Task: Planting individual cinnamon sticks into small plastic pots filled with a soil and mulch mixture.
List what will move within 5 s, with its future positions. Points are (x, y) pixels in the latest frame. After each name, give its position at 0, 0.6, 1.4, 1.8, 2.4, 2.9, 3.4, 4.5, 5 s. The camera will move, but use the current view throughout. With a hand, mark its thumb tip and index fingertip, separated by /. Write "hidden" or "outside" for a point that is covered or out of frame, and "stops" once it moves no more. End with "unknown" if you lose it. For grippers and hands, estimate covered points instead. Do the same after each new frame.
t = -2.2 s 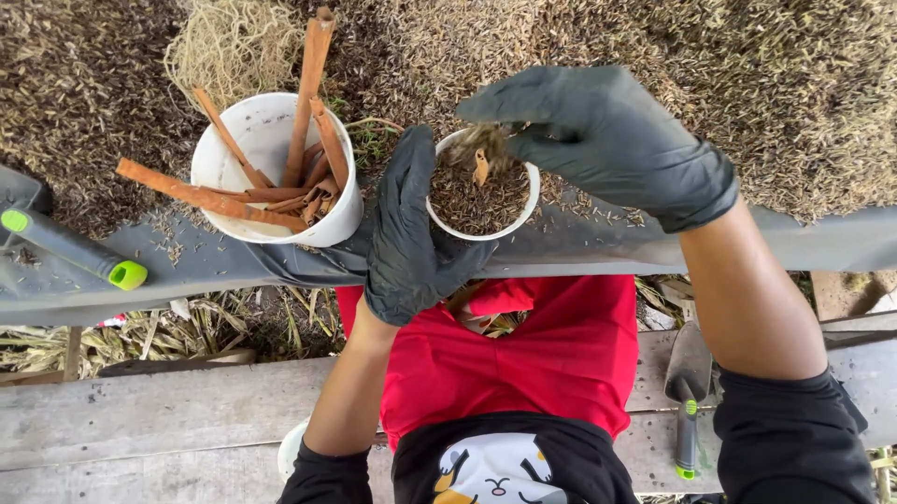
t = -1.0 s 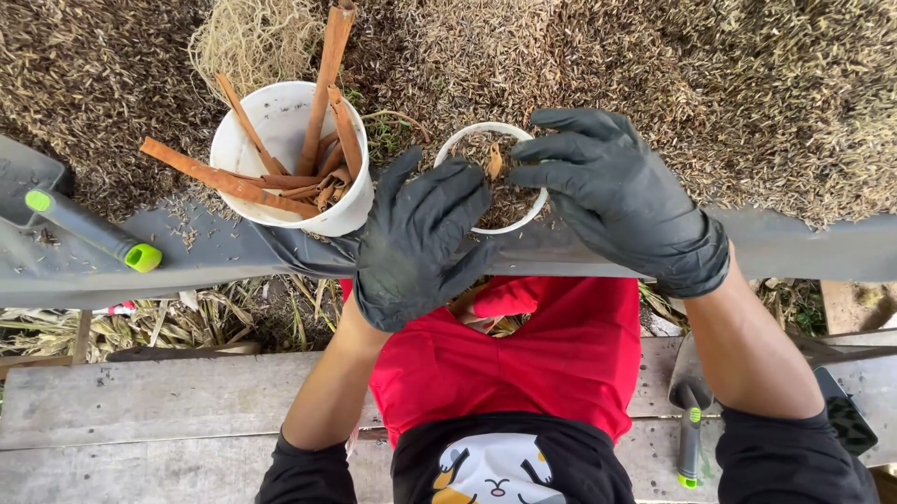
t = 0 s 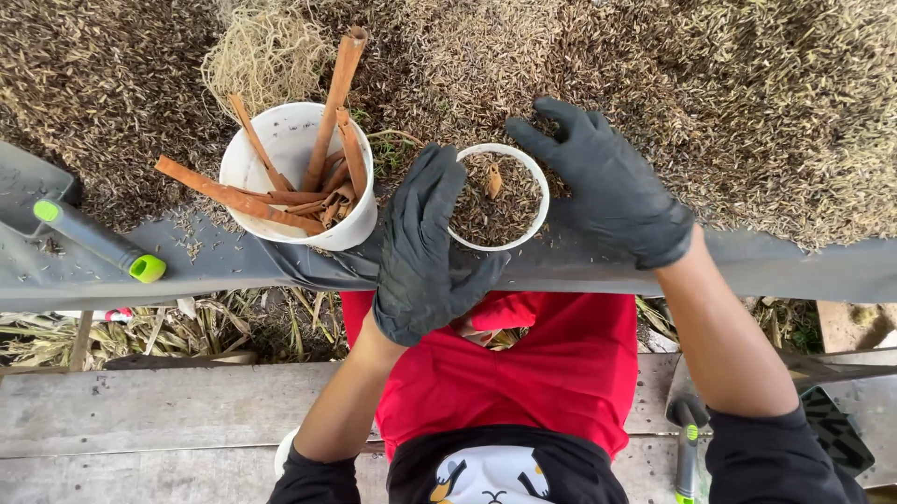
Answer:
left hand: (501, 246)/(456, 168) (506, 243)/(456, 162) (515, 245)/(475, 146) (512, 240)/(466, 173) (508, 255)/(455, 183) (510, 261)/(475, 190) (483, 264)/(472, 218) (501, 285)/(498, 229) (491, 277)/(491, 225)
right hand: (536, 192)/(500, 117) (557, 127)/(542, 98) (529, 173)/(494, 159) (541, 191)/(506, 186) (535, 234)/(493, 224) (529, 239)/(497, 224) (534, 228)/(504, 216) (522, 258)/(500, 232) (510, 250)/(498, 224)

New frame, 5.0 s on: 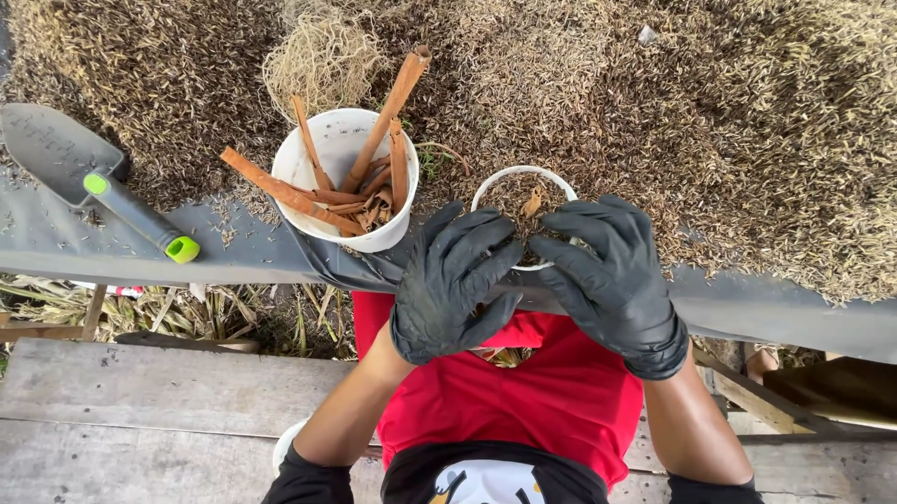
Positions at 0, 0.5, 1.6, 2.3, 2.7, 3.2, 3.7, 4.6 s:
white tub of cinnamon sticks: (346, 179) (346, 179) (290, 168) (253, 183) (291, 187) (290, 184) (313, 190) (343, 220)
left hand: (520, 296)/(527, 245) (483, 328)/(488, 294) (356, 221)/(215, 190) (339, 247)/(240, 191) (345, 241)/(264, 197) (359, 219)/(237, 182) (372, 220)/(255, 187) (363, 241)/(243, 218)

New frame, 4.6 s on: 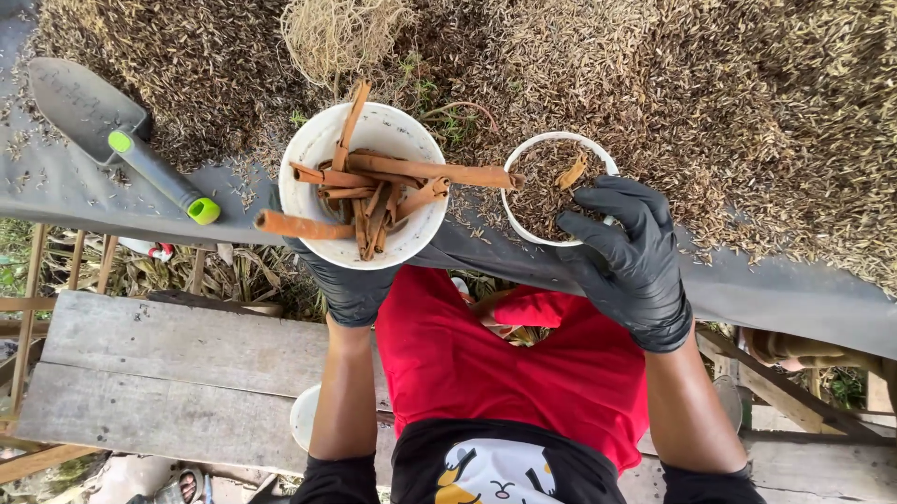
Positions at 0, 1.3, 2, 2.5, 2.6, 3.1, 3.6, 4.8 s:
white tub of cinnamon sticks: (363, 185) (335, 148) stops
left hand: (383, 207)/(263, 178) (476, 312)/(459, 277) (571, 262)/(577, 200) (568, 259)/(575, 202) (568, 254)/(572, 203) (551, 252)/(548, 200) (555, 243)/(551, 171) (535, 253)/(541, 196)
right hand: (563, 252)/(560, 219) (591, 233)/(601, 175) (565, 251)/(568, 171) (579, 221)/(571, 185) (575, 232)/(572, 194) (560, 256)/(562, 209) (562, 252)/(565, 198) (572, 265)/(563, 215)

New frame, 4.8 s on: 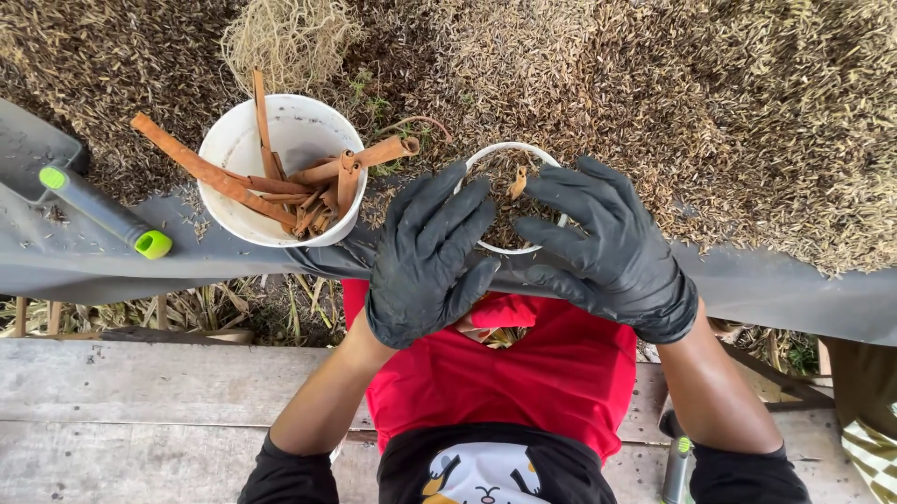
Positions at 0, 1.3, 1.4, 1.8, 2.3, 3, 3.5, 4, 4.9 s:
small white pot with soil and a cinnamon stick: (510, 199) (510, 199) (510, 199) (510, 199) (510, 199) (510, 199) (515, 200) (515, 200) (534, 160)
left hand: (494, 261)/(494, 206) (534, 285)/(551, 204) (535, 286)/(555, 200) (528, 276)/(534, 210) (510, 279)/(510, 221) (509, 260)/(488, 194) (504, 248)/(458, 175) (499, 247)/(456, 178) (505, 235)/(453, 135)
right hand: (532, 270)/(518, 222) (524, 260)/(519, 186) (534, 258)/(527, 182) (521, 254)/(523, 183) (540, 261)/(531, 212) (534, 244)/(549, 183) (510, 247)/(560, 154) (493, 255)/(558, 134) (506, 237)/(557, 72)

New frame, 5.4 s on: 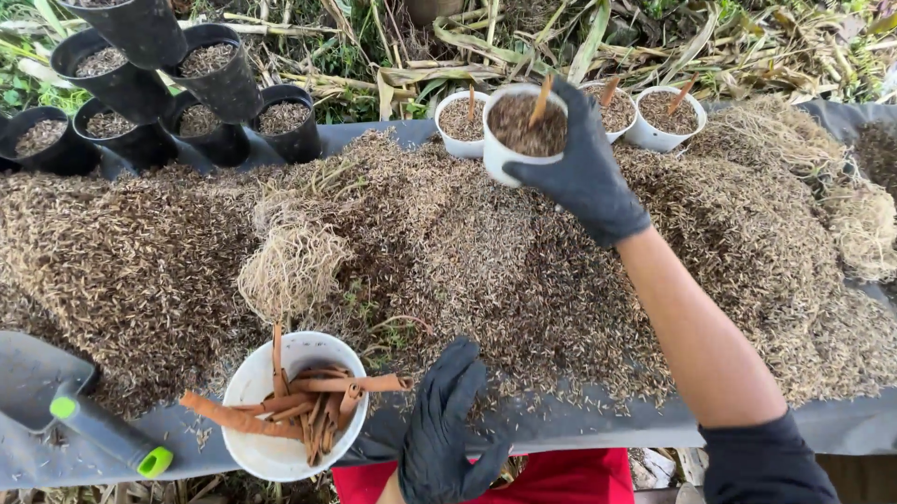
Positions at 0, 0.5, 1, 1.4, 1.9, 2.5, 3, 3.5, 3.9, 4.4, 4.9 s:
small white pot with soil and a cinnamon stick: (527, 133) (531, 72) stops
left hand: (507, 441)/(481, 366) (514, 417)/(483, 337) (516, 414)/(480, 335) (510, 423)/(478, 341) (506, 426)/(475, 345) (504, 426)/(471, 347) (503, 425)/(473, 346) (503, 424)/(474, 350) (498, 425)/(471, 351) (495, 427)/(466, 352) (494, 425)/(463, 351)
right hand: (507, 171)/(545, 83) (507, 85)/(544, 37) (505, 90)/(550, 3) (503, 91)/(555, 5) (512, 92)/(563, 4) (506, 99)/(542, 14) (508, 106)/outside unknown

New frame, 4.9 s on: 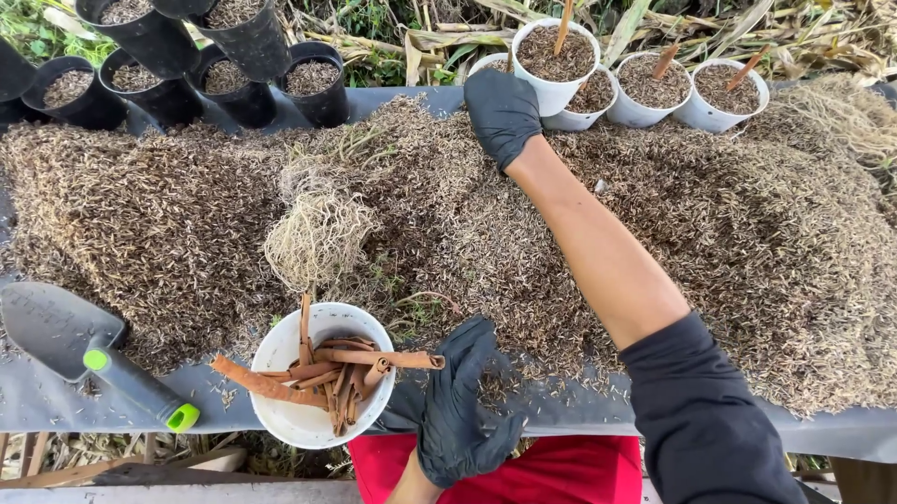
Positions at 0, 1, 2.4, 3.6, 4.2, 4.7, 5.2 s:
empty white pot with drainage holes: hidden hidden outside outside outside (527, 376) (519, 377)
left hand: (518, 411)/(489, 337) (523, 411)/(500, 338) (534, 434)/(538, 390) outside outside/(361, 498) (563, 410)/(537, 330) (545, 411)/(483, 347)
right hand: (483, 88)/(485, 94) (530, 100)/(566, 35) (540, 300)/(542, 297) (534, 346)/(537, 328) (552, 344)/(550, 329) (596, 352)/(585, 331) (579, 375)/(564, 349)

